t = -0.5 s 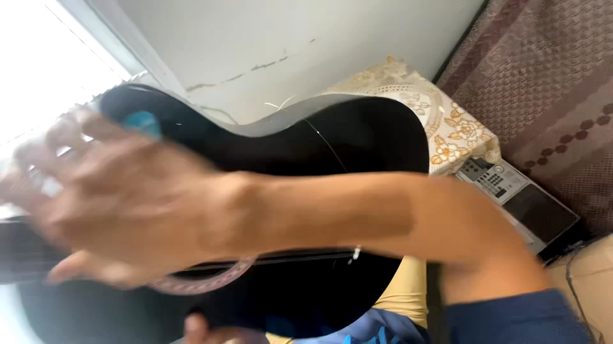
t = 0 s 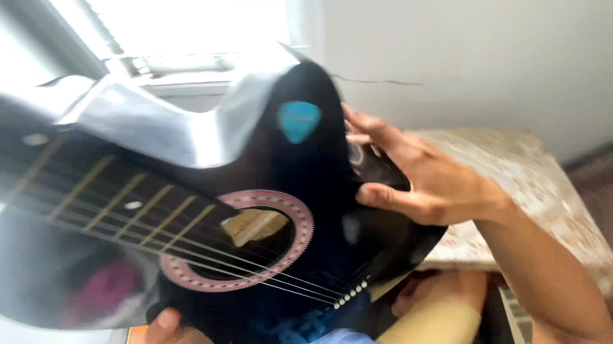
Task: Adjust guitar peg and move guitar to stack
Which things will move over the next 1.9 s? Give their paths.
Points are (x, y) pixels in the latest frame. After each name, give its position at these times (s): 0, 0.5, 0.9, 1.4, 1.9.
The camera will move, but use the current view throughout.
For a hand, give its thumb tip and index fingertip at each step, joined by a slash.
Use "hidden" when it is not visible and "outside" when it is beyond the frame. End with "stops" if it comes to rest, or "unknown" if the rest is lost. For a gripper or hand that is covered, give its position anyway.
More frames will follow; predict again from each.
black acoustic guitar: (238, 237) (157, 225) (168, 205) (141, 165) (155, 189)
left hand: (143, 303)/(107, 260) (131, 307)/(89, 284) (155, 268)/(97, 270) (140, 262)/(97, 242) (134, 169)/(124, 166)
right hand: (357, 192)/(341, 112) (177, 188)/(188, 166) (136, 156)/(122, 98) (131, 182)/(145, 156) (166, 203)/(157, 175)

